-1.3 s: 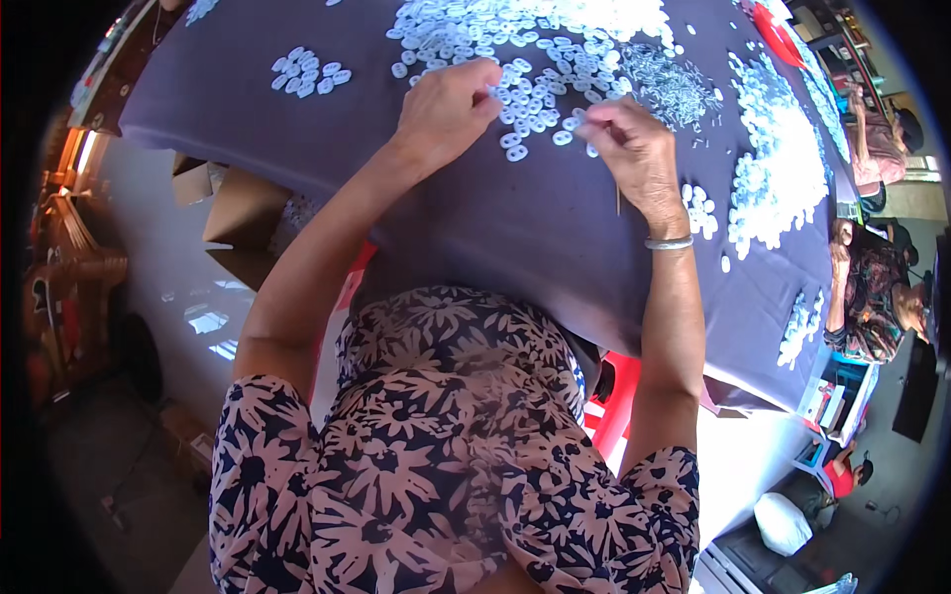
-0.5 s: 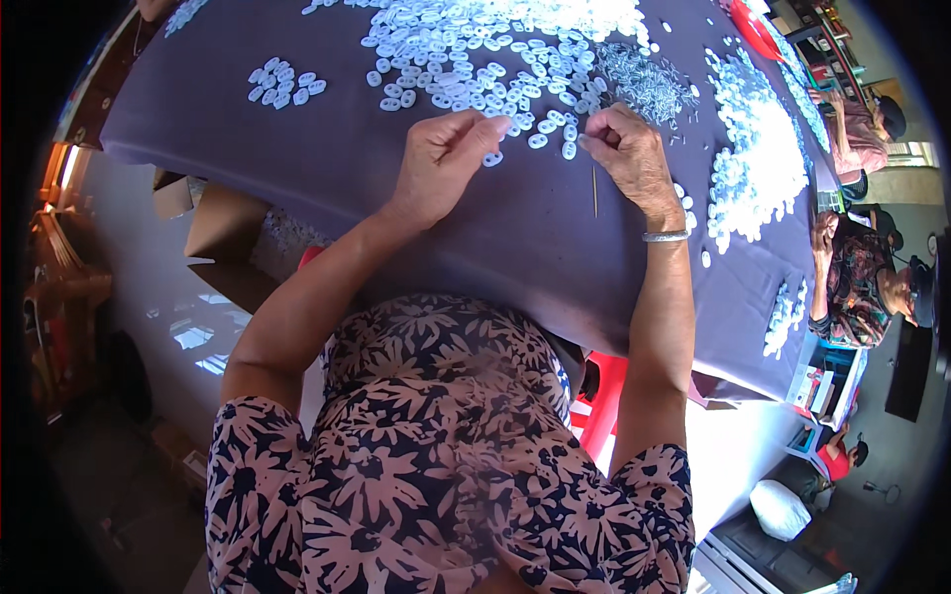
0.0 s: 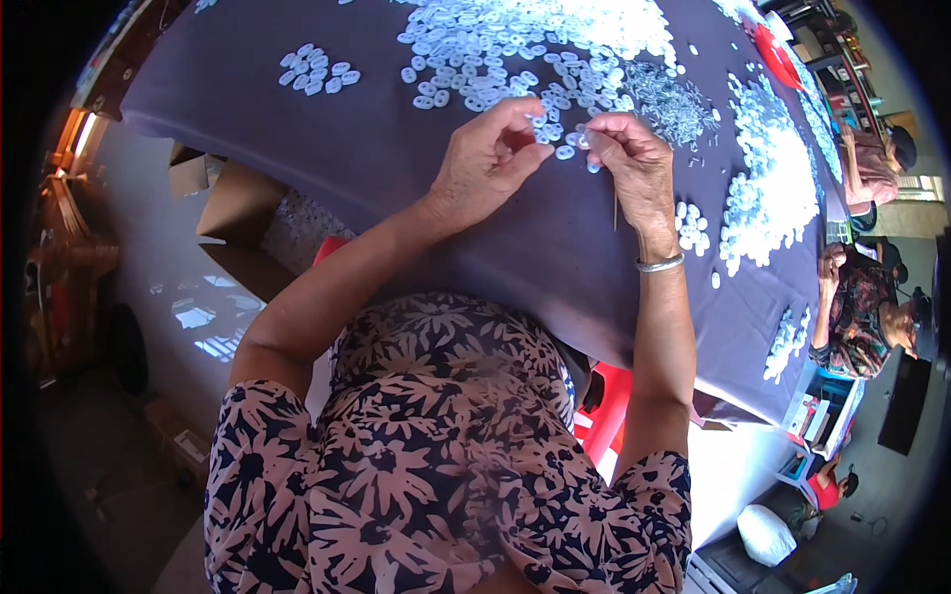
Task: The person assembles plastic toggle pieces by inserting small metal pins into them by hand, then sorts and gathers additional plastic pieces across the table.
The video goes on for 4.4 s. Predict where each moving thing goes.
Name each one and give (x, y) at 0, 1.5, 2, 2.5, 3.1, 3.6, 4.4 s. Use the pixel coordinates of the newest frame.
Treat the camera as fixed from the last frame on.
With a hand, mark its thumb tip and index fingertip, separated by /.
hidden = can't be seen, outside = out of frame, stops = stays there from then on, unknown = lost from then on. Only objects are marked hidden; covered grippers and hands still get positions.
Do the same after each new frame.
small metal pin: (584, 131) (550, 133) (549, 142) (548, 139) (550, 143) hidden hidden
left hand: (542, 149)/(542, 120) (537, 139)/(545, 128) (536, 139)/(555, 131) (532, 134)/(547, 129) (541, 147)/(550, 139) (529, 142)/(537, 133) (532, 139)/(541, 133)
right hand: (590, 135)/(585, 125) (552, 148)/(557, 142) (551, 148)/(555, 142) (552, 142)/(555, 138) (561, 141)/(557, 142) (610, 124)/(610, 118) (607, 138)/(602, 124)

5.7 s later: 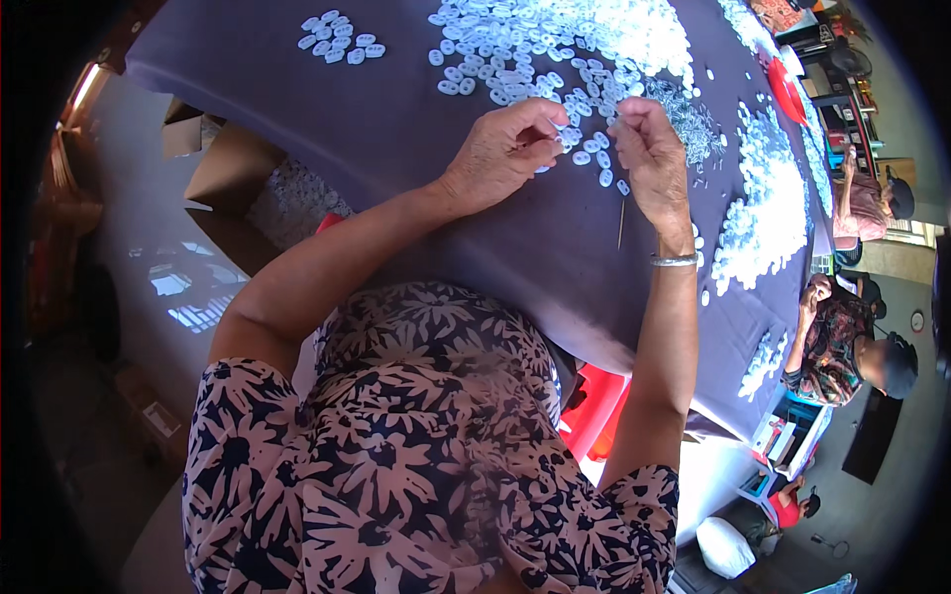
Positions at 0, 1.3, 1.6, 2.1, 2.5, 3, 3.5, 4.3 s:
small metal pin: (614, 117) (567, 130) (563, 131) (555, 136) hidden hidden hidden hidden
left hand: (557, 145)/(566, 125) (556, 146)/(564, 116) (555, 148)/(560, 118) (555, 143)/(541, 101) (556, 144)/(545, 101) (553, 145)/(548, 109) stops
right hand: (618, 124)/(613, 115) (572, 129)/(566, 129) (568, 131)/(565, 133) (556, 129)/(563, 133) (567, 119)/(562, 132) (644, 150)/(643, 146) (622, 189)/(625, 179) (623, 176)/(626, 161)

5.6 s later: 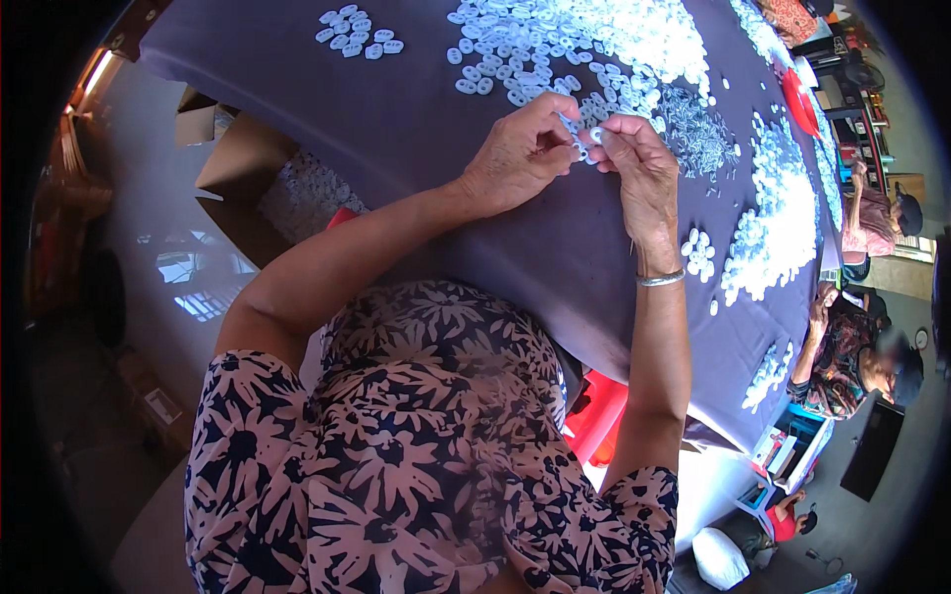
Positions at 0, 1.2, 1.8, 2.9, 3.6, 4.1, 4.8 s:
white oval plastic toggle base: (578, 147) (578, 149) (572, 145) (576, 151) (580, 171) hidden hidden
white two-hole plastic toggle cap: (597, 135) (584, 136) (578, 136) (578, 147) (581, 170) hidden hidden
left hand: (576, 155)/(578, 120) (575, 152)/(576, 117) (569, 145)/(569, 112) (575, 152)/(582, 131) (575, 159)/(596, 146) stops
right hand: (604, 133)/(598, 128) (596, 136)/(594, 129) (575, 152)/(584, 132) (572, 161)/(585, 133) (560, 177)/(581, 153) (555, 172)/(574, 169) (564, 176)/(572, 158)

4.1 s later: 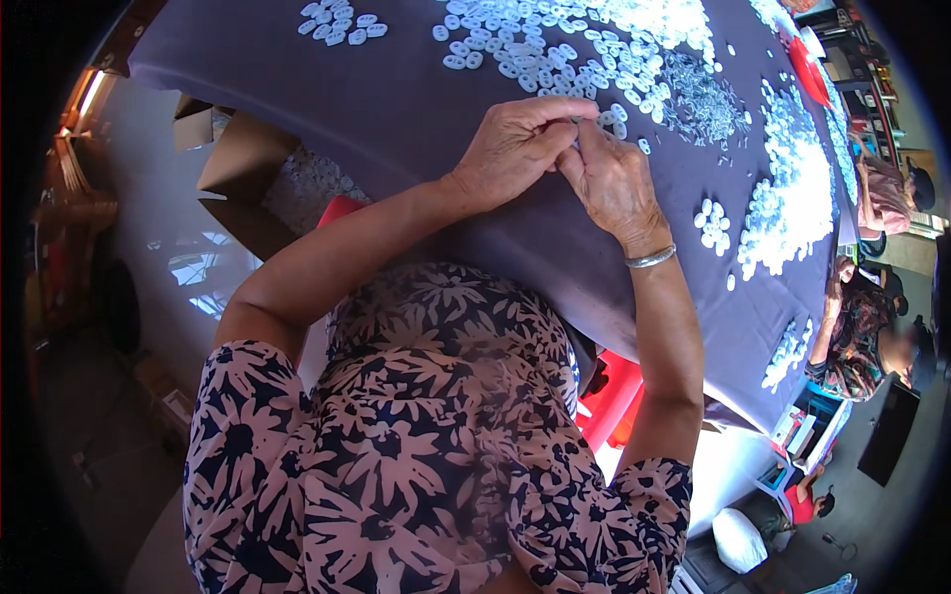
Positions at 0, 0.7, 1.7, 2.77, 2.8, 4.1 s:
white oval plastic toggle base: hidden hidden hidden (469, 20) (479, 23) (550, 93)
left hand: (569, 127)/(594, 113) (576, 133)/(599, 120) (434, 36)/(424, 15) (472, 29)/(477, 10) (477, 35)/(482, 16) (543, 103)/(558, 85)
right hand: (559, 147)/(579, 143) (569, 151)/(577, 132) (696, 115)/(702, 121) (651, 123)/(652, 121) (652, 121)/(653, 117) (595, 114)/(599, 105)

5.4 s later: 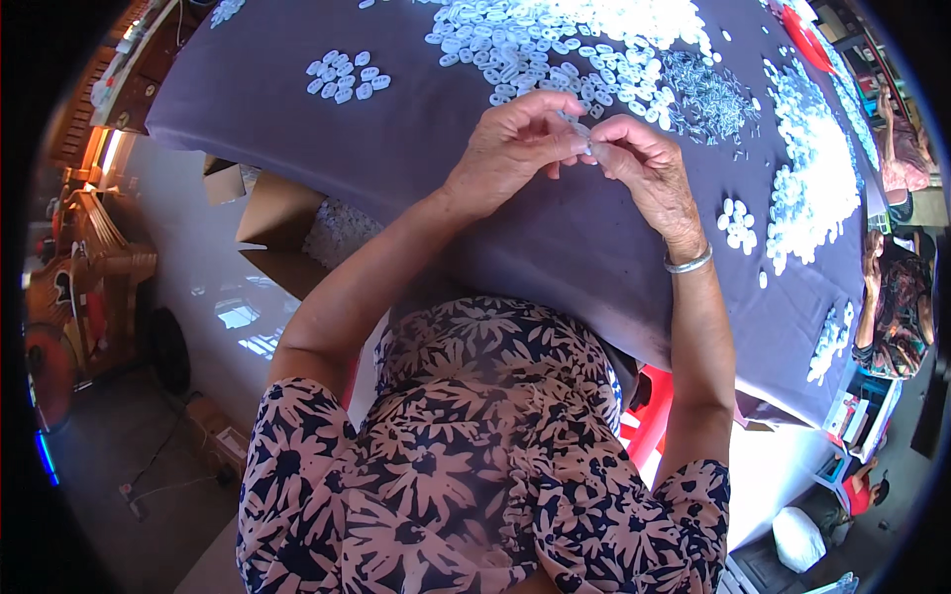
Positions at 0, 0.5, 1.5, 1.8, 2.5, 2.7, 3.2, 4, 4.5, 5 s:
white oval plastic toggle base: (588, 147) (587, 147) (549, 125) stops
left hand: (580, 143)/(584, 110) (578, 139)/(583, 114) (544, 123)/(539, 87) stops
right hand: (596, 146)/(589, 142) (591, 145)/(592, 145) (656, 126)/(655, 120) (629, 130)/(628, 120) (603, 125)/(605, 108) (639, 114)/(640, 105) (614, 149)/(617, 136) (649, 156)/(654, 152) (667, 118)/(668, 110) (672, 144)/(676, 136)

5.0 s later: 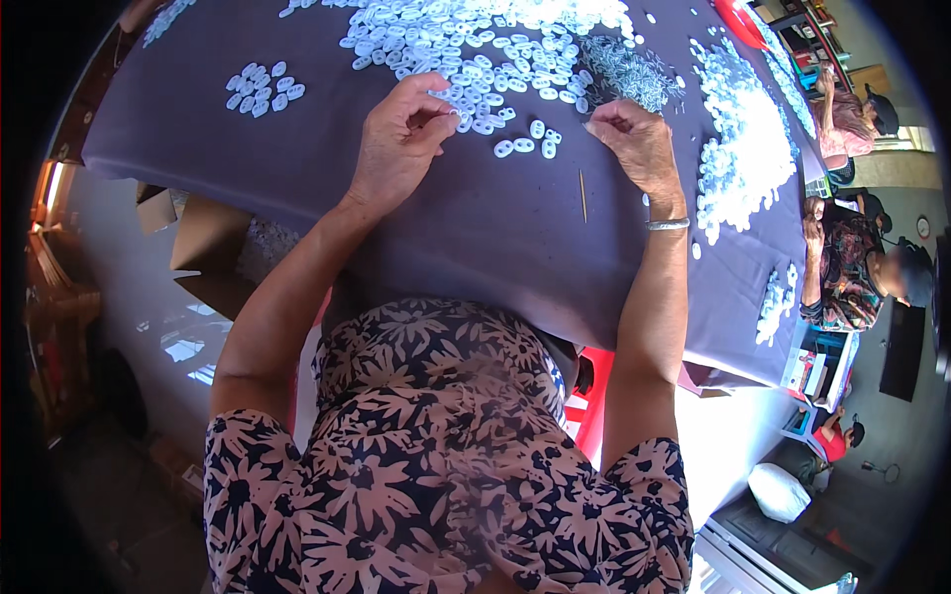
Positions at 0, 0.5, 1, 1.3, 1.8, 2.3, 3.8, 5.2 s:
white oval plastic toggle base: (458, 117) (488, 119) (498, 138) (500, 139) (497, 139) (499, 138) (491, 125) (496, 136)
white two-hole plastic toggle cap: (504, 147) (504, 147) hidden hidden hidden hidden hidden (501, 119)
small metal pin: hidden (577, 108) (499, 124) (502, 125) (498, 129) (498, 126) hidden hidden
left hand: (455, 118)/(450, 88) (481, 126)/(476, 94) (493, 142)/(491, 108) (493, 142)/(492, 110) (493, 144)/(489, 111) (491, 141)/(487, 125) (483, 133)/(478, 109) (491, 142)/(488, 111)
right hand: (592, 126)/(595, 119) (583, 114)/(582, 115) (508, 125)/(502, 118) (507, 126)/(503, 123) (504, 130)/(504, 130) (505, 128)/(509, 127) (517, 137)/(509, 119) (513, 116)/(510, 106)

